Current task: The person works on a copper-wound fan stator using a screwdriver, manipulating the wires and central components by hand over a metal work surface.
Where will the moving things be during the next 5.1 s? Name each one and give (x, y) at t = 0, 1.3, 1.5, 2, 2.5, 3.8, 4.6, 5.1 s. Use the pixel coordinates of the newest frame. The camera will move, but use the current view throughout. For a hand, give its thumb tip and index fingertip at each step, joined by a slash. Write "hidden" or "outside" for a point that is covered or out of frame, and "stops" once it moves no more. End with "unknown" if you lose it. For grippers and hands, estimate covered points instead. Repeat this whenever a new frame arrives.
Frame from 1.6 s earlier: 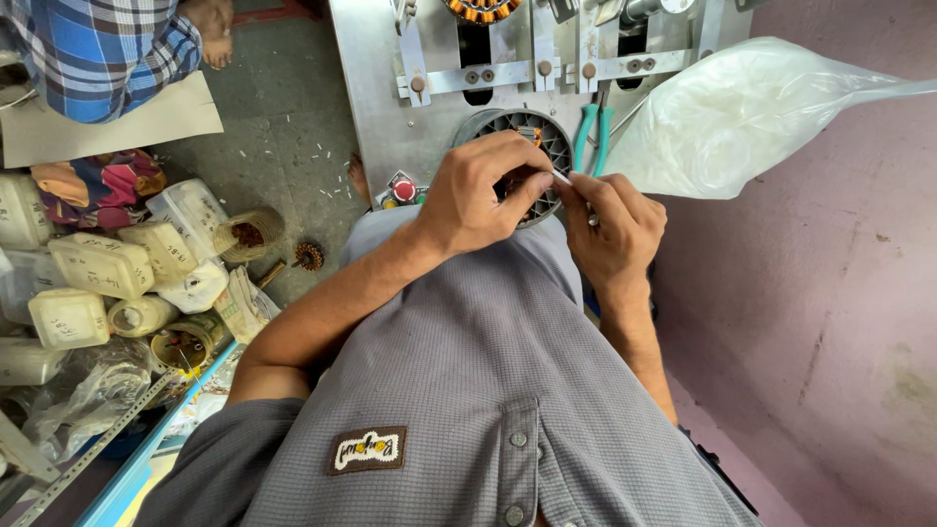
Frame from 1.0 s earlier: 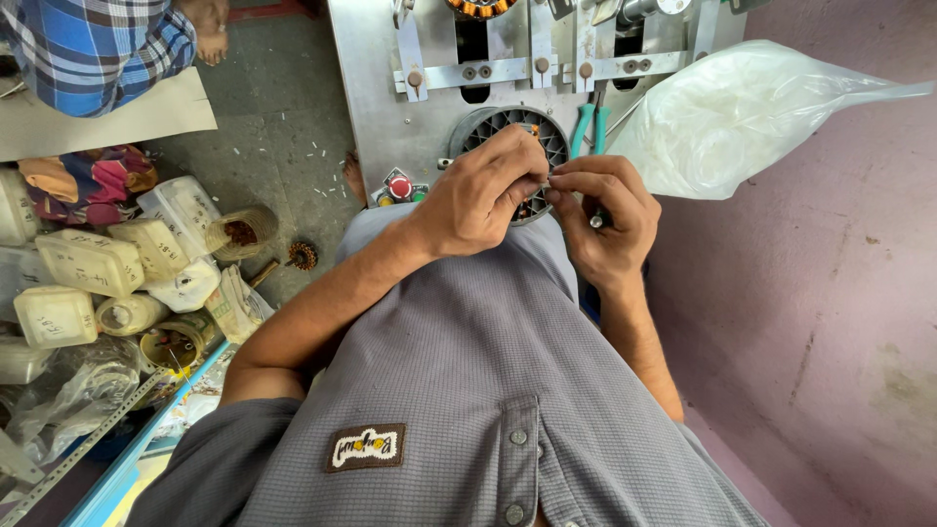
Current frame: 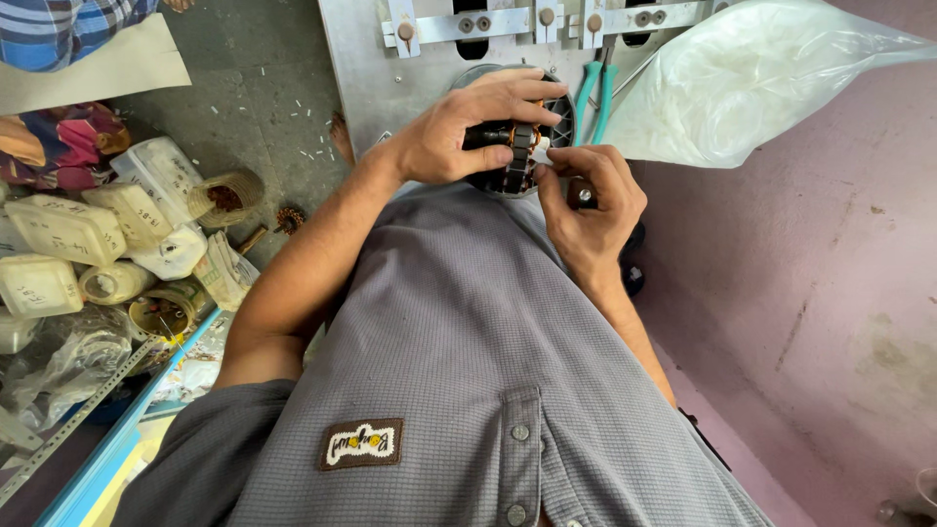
copper-wound fan stator: (518, 155) (518, 156) (521, 151) (519, 154) (518, 150) (530, 140) (534, 150) (536, 152)
green-handled screwdriver: (584, 195) (590, 137) (603, 141) (595, 128) (588, 116) (579, 192) (622, 153) (615, 98)
left hand: (510, 162)/(555, 121) (516, 151)/(543, 122) (513, 158)/(541, 119) (510, 171)/(540, 122) (507, 167)/(538, 114) (515, 148)/(550, 79) (526, 146)/(550, 124) (534, 143)/(555, 123)
right hand: (543, 164)/(557, 156) (539, 162)/(544, 147) (544, 164)/(548, 147) (537, 158)/(550, 145) (525, 157)/(570, 125) (556, 176)/(602, 198) (596, 145)/(644, 150) (581, 111)/(628, 88)

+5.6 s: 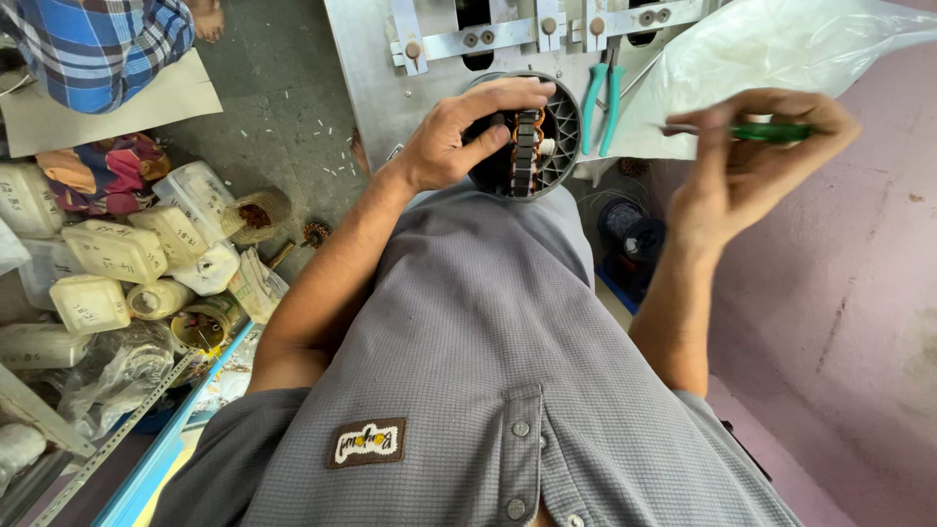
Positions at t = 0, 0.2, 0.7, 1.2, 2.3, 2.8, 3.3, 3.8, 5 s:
copper-wound fan stator: (524, 146) (527, 136) (532, 145) (556, 138) (477, 134) (506, 142) (506, 142) (506, 142) (513, 155)
green-handled screwdriver: (753, 132) (747, 146) (739, 165) (744, 168) (705, 104) (607, 201) (578, 209) (557, 189) (560, 196)
small white insulation strip: hidden hidden hidden hidden hidden (555, 152) (526, 163) (521, 173) (532, 152)
left hand: (511, 132)/(539, 105) (492, 92)/(518, 64) (499, 98)/(522, 83) (521, 104)/(539, 88) (458, 58)/(465, 60) (548, 157)/(544, 138) (514, 169)/(511, 161) (510, 174)/(517, 168) (505, 160)/(532, 128)
right hand: (725, 96)/(782, 101) (777, 88)/(764, 88) (712, 91)/(709, 82) (716, 92)/(711, 82) (689, 73)/(695, 81) (566, 160)/(569, 153) (536, 175)/(537, 166) (533, 177)/(535, 167) (536, 162)/(544, 156)

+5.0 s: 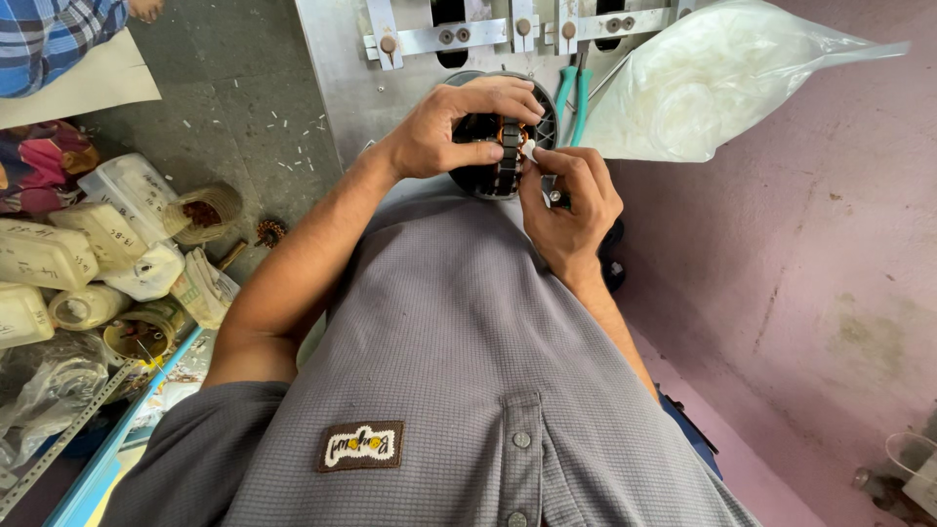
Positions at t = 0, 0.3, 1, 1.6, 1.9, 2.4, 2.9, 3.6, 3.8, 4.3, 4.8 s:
green-handled screwdriver: (555, 195) (553, 193) (569, 166) (582, 144) (582, 152) (575, 142) (601, 155) hidden hidden hidden (603, 140)
left hand: (500, 157)/(527, 126) (498, 159)/(530, 127) (510, 155)/(532, 133) (501, 175)/(534, 129) (500, 178)/(533, 127) (500, 175)/(532, 123) (495, 159)/(529, 116) (508, 211)/(555, 84) (514, 201)/(549, 84) (516, 193)/(551, 103) (525, 196)/(553, 93)
right hand: (532, 160)/(542, 155) (529, 164)/(537, 159) (531, 161)/(535, 147) (540, 162)/(543, 152) (533, 165)/(536, 155) (524, 161)/(547, 147) (591, 147)/(598, 120) (520, 147)/(526, 147) (521, 143)/(529, 140) (522, 141)/(530, 135) (586, 149)/(607, 103)

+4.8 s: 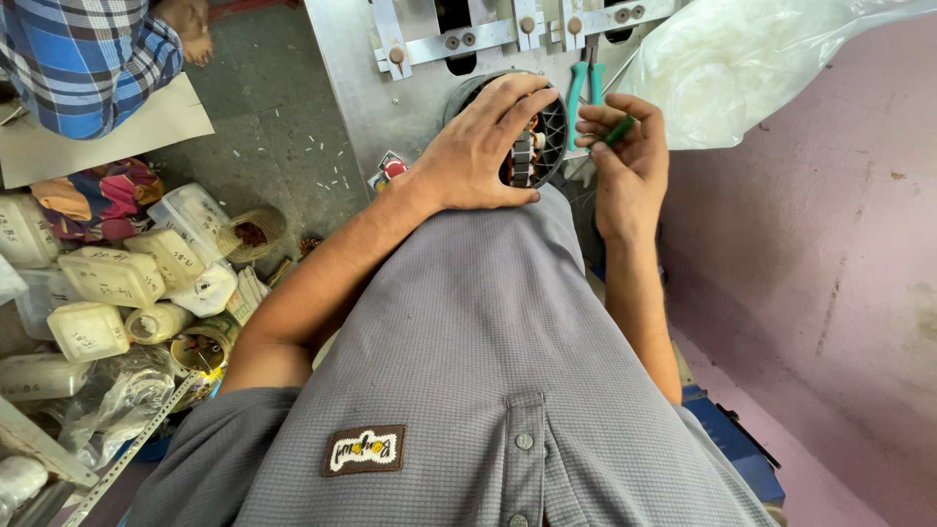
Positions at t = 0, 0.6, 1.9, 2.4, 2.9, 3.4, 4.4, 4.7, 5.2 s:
green-handled screwdriver: (611, 136) (625, 140) (579, 151) (587, 144) (595, 138) (582, 145) (566, 150) (585, 146) (598, 153)
left hand: (533, 197)/(553, 92) (536, 205)/(561, 102) (523, 178)/(545, 96) (524, 182)/(544, 96) (522, 181)/(544, 97) (522, 177)/(545, 97) (520, 164)/(544, 101) (522, 171)/(546, 96) (523, 177)/(549, 97)
right hand: (594, 147)/(612, 98) (597, 142)/(648, 112) (548, 146)/(612, 116) (554, 142)/(619, 112) (561, 137)/(629, 107) (552, 144)/(608, 113) (543, 147)/(575, 125) (554, 142)/(603, 117) (562, 148)/(619, 126)

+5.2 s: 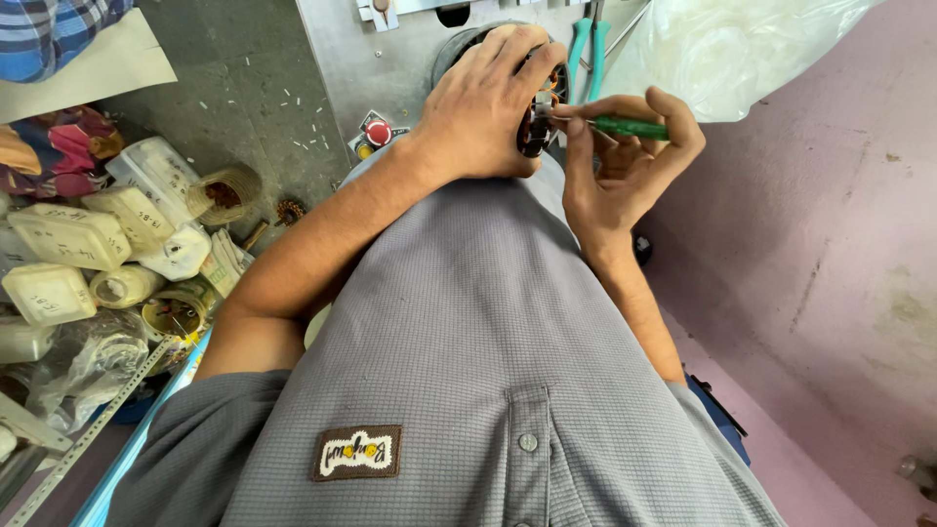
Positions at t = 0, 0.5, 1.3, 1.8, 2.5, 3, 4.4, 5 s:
copper-wound fan stator: (539, 110) (545, 115) (551, 112) (551, 114) (550, 113) (549, 109) (522, 107) (518, 121)
green-handled screwdriver: (615, 126) (588, 160) (562, 160) (582, 155) (617, 165) (586, 166) (536, 166) (590, 160)
left hand: (526, 148)/(561, 55) (533, 148)/(564, 57) (536, 143)/(569, 52) (531, 145)/(569, 52) (541, 161)/(572, 52) (542, 151)/(574, 51) (514, 132)/(547, 67) (511, 127)/(538, 95)
right hand: (574, 117)/(643, 95) (557, 143)/(618, 144) (547, 146)/(575, 169) (562, 137)/(599, 131) (581, 145)/(648, 156) (559, 144)/(605, 174) (524, 164)/(534, 171) (558, 144)/(614, 155)

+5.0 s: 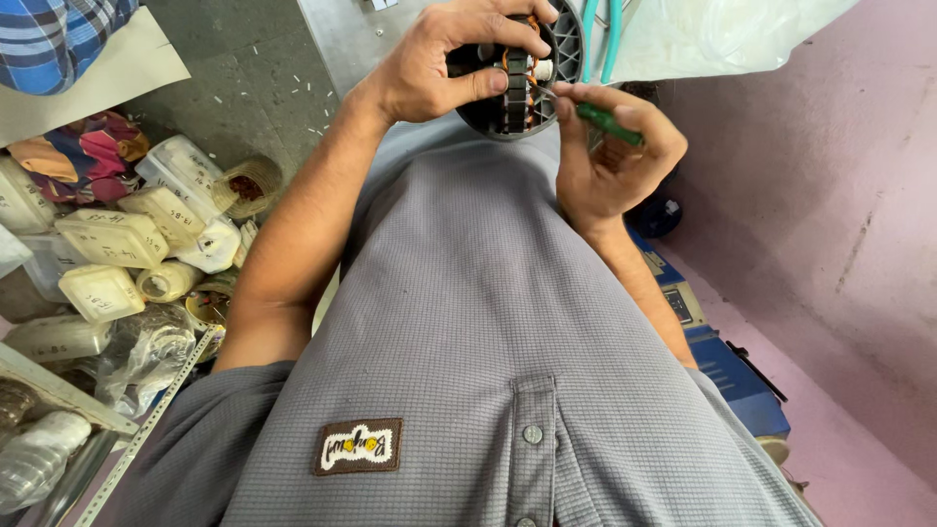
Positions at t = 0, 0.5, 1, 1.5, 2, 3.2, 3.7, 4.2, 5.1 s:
green-handled screwdriver: (597, 117) (576, 109) (619, 72) (611, 29) (616, 39) (837, 14) (815, 28) (793, 43) (601, 121)
left hand: (511, 89)/(537, 49) (513, 96)/(535, 61) (514, 81)/(542, 49) (520, 90)/(538, 28) (525, 87)/(546, 25) (524, 68)/(546, 20) (516, 40)/(546, 1) (549, 63)/(537, 29) (527, 87)/(534, 77)
right hand: (562, 103)/(623, 109) (549, 96)/(600, 119) (572, 64)/(657, 44) (570, 32)/outside (579, 41)/(621, 2) outside outside (755, 3)/(758, 5) (573, 80)/(573, 74)

